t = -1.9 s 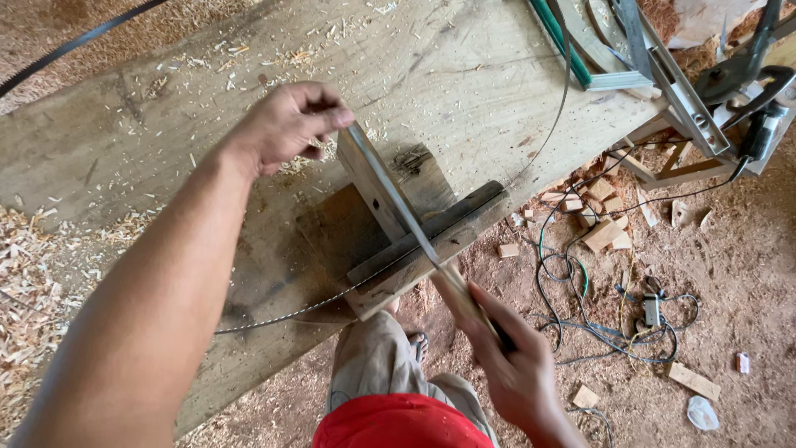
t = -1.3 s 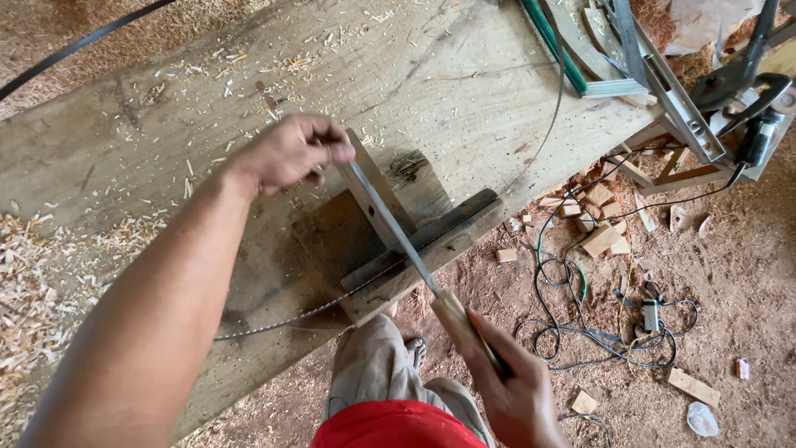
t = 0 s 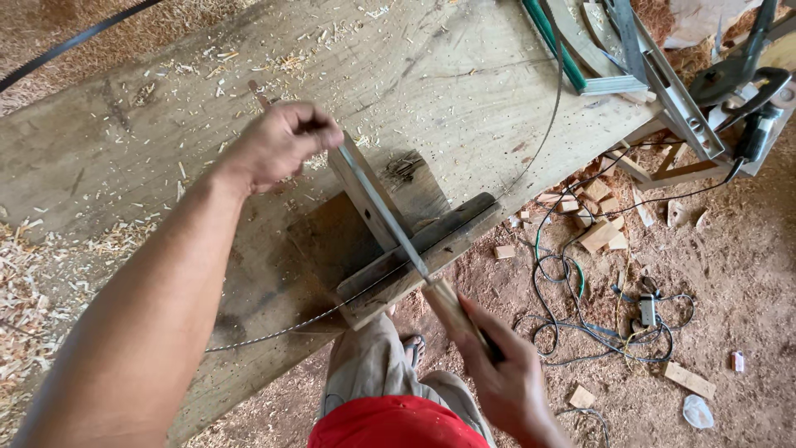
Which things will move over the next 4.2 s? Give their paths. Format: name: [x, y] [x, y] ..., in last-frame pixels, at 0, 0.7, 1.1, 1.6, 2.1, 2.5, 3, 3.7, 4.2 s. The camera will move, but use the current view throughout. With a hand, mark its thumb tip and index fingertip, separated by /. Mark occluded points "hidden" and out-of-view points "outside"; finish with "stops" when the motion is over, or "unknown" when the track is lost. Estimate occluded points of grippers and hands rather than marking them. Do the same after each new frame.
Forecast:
metal file with wooden handle: [410, 253] [422, 251] [463, 325] [483, 341] [457, 275] [446, 284] [482, 335] [474, 322] [494, 334]
left hand: [348, 139]/[344, 146] [355, 132]/[350, 138] [395, 210]/[392, 213] [412, 222]/[410, 220] [381, 147]/[376, 152] [378, 167]/[374, 176] [420, 220]/[415, 220] [409, 207]/[407, 211] [423, 213]/[419, 215]
right hand: [469, 347]/[474, 314] [476, 344]/[481, 311] [503, 389]/[509, 355] [533, 406]/[537, 369] [508, 357]/[512, 323] [494, 365]/[496, 332] [530, 396]/[531, 363] [516, 383]/[521, 352] [538, 396]/[546, 361]

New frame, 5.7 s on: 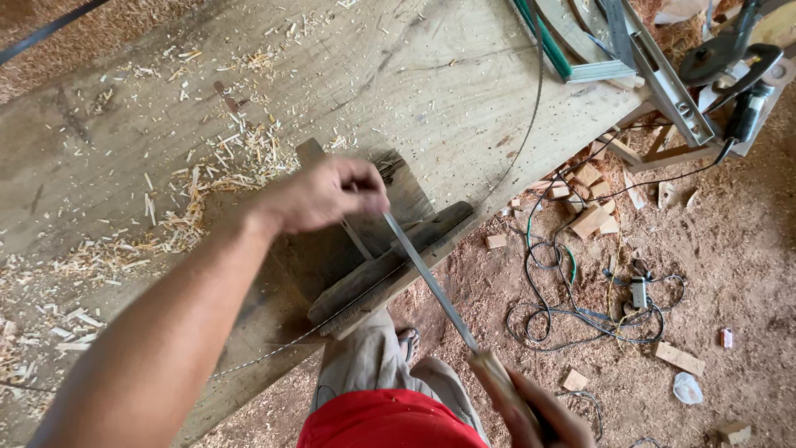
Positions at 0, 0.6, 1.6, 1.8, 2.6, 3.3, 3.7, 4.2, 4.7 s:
metal file with wooden handle: [458, 324] [469, 345] [435, 262] [482, 348] [471, 323] [447, 284] [494, 350] [477, 292] [442, 267]
left hand: [386, 210]/[379, 214] [398, 229]/[395, 228] [357, 145]/[356, 148] [408, 232]/[403, 232] [401, 205]/[394, 209] [372, 166]/[367, 170] [425, 228]/[416, 229] [399, 168]/[395, 174] [368, 149]/[363, 153]
right hand: [503, 391]/[509, 357] [515, 411]/[521, 374] [494, 356]/[500, 322] [527, 413]/[530, 375] [515, 394]/[519, 362] [494, 362]/[502, 334] [540, 411]/[542, 373] [529, 377]/[532, 344] [493, 350]/[496, 319]

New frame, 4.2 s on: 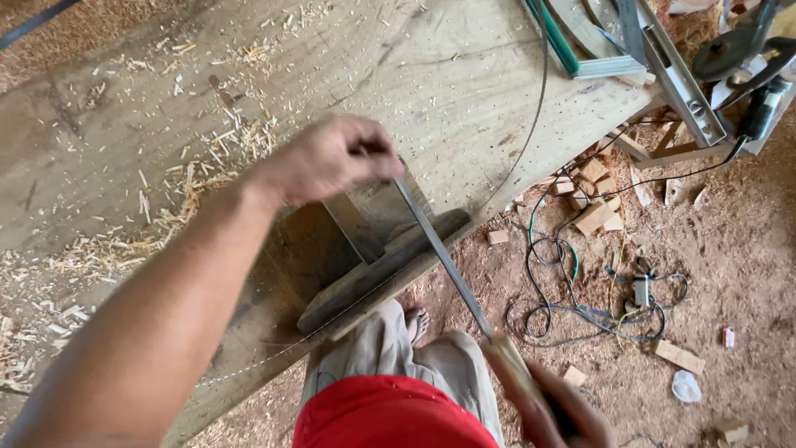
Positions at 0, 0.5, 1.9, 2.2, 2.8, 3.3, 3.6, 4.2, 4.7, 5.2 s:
metal file with wooden handle: [471, 302] [436, 276] [426, 249] [494, 325] [496, 321] [446, 240] [499, 332] [504, 337] [475, 254] [445, 240]
left hand: [393, 176]/[389, 181] [362, 155]/[357, 158] [357, 130]/[352, 137] [414, 208]/[408, 210] [416, 198]/[408, 203] [358, 115]/[357, 123] [426, 216]/[422, 217] [430, 214]/[423, 216] [380, 124]/[376, 133] [374, 121]/[369, 128]
right hand: [523, 387]/[528, 353] [487, 361]/[491, 329] [485, 335]/[487, 305] [549, 401]/[551, 369] [547, 386]/[549, 352] [509, 333]/[509, 300] [555, 408]/[558, 378] [549, 399]/[551, 367] [538, 349]/[540, 318] [504, 331]/[505, 302]

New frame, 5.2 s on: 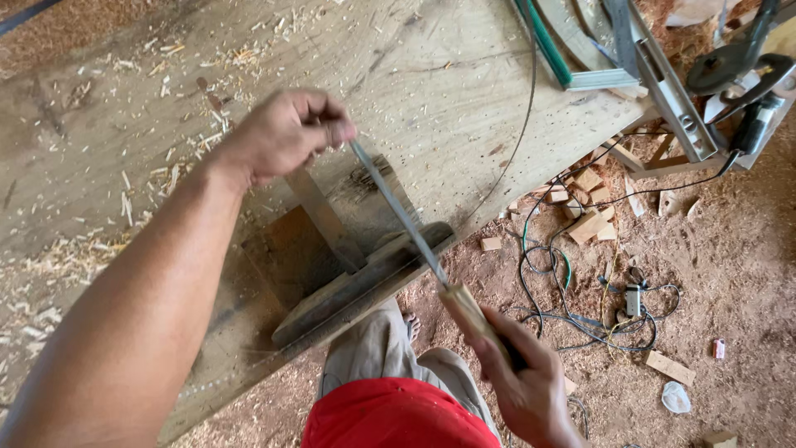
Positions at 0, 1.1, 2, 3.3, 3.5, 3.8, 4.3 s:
metal file with wooden handle: [428, 255] [485, 335] [434, 251] [448, 260] [472, 258] [498, 332] [502, 304]
left hand: [357, 133]/[353, 139] [415, 215]/[408, 217] [365, 131]/[360, 139] [371, 146]/[368, 151] [384, 128]/[380, 134] [424, 214]/[419, 212] [416, 180]/[409, 187]
right hand: [486, 348]/[489, 318] [533, 401]/[536, 369] [483, 346]/[489, 316] [500, 352]/[505, 323] [530, 362]/[532, 331] [533, 403]/[537, 374] [552, 396]/[553, 363]

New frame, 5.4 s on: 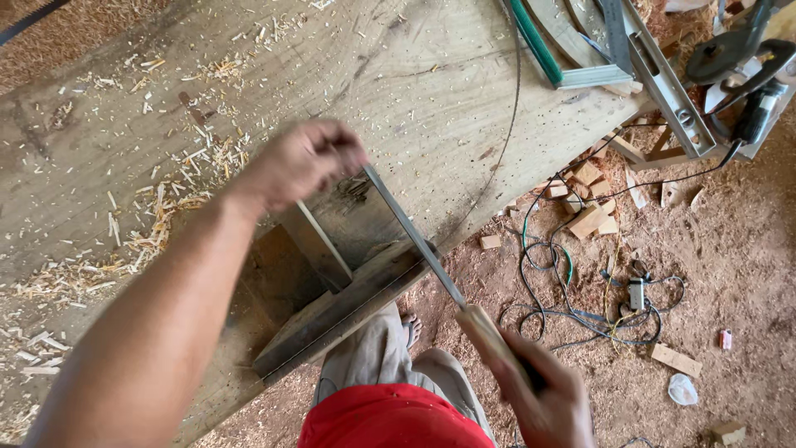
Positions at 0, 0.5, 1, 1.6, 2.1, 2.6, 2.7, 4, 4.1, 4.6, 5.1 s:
metal file with wooden handle: [445, 277] [495, 352] [522, 193] [474, 118] [454, 102] stops
band saw blade loop: [256, 382] [256, 382] [256, 382] [256, 382] [256, 382] [256, 382] [256, 382] [248, 400] stops
left hand: [365, 158]/[362, 165] [415, 235]/[410, 235] [293, 44]/[295, 57] [86, 256]/[83, 250] outside [228, 429]/[189, 401] [230, 424]/[198, 397] outside outside outside outside
right hand: [498, 365]/[506, 338] [540, 418]/[544, 386] [560, 305]/[558, 274] [489, 166]/[501, 156] [477, 150]/[491, 126] [545, 101]/[538, 55] [534, 114]/[522, 81] [470, 231]/[477, 227] [465, 236]/[473, 232] [451, 248]/[463, 239] [524, 195]/[538, 162]

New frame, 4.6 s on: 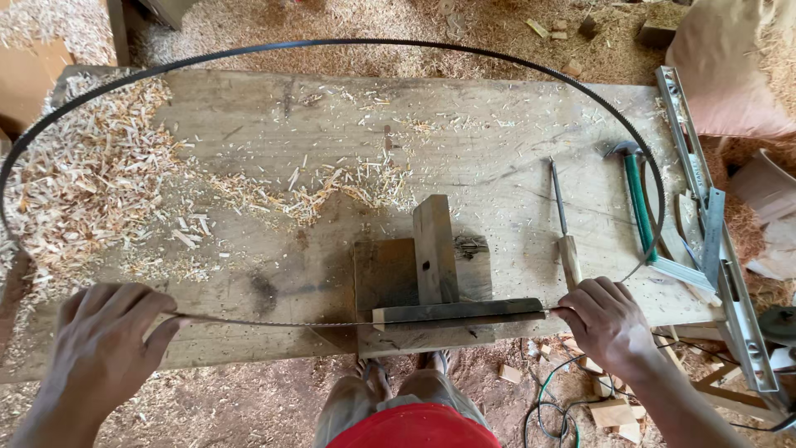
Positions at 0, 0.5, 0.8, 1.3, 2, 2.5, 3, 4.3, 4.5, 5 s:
metal file with wooden handle: [563, 229] [563, 229] [563, 229] [563, 230] [625, 430] [411, 412] [403, 440] [408, 342] [412, 437] [413, 355]
left hand: [171, 326]/[164, 308] [266, 331]/[229, 296] [355, 342]/[336, 320] [407, 334]/[396, 323] [358, 390]/[356, 384] [388, 285]/[391, 273] [398, 302]/[395, 300] [408, 220]/[406, 224] [409, 287]/[408, 286] [414, 223]/[414, 227]
right hand: [554, 309]/[567, 307] [612, 310]/[633, 292] [577, 280]/[598, 270] [562, 258]/[572, 258] outside outside outside outside/[433, 430] outside outside/[438, 427]

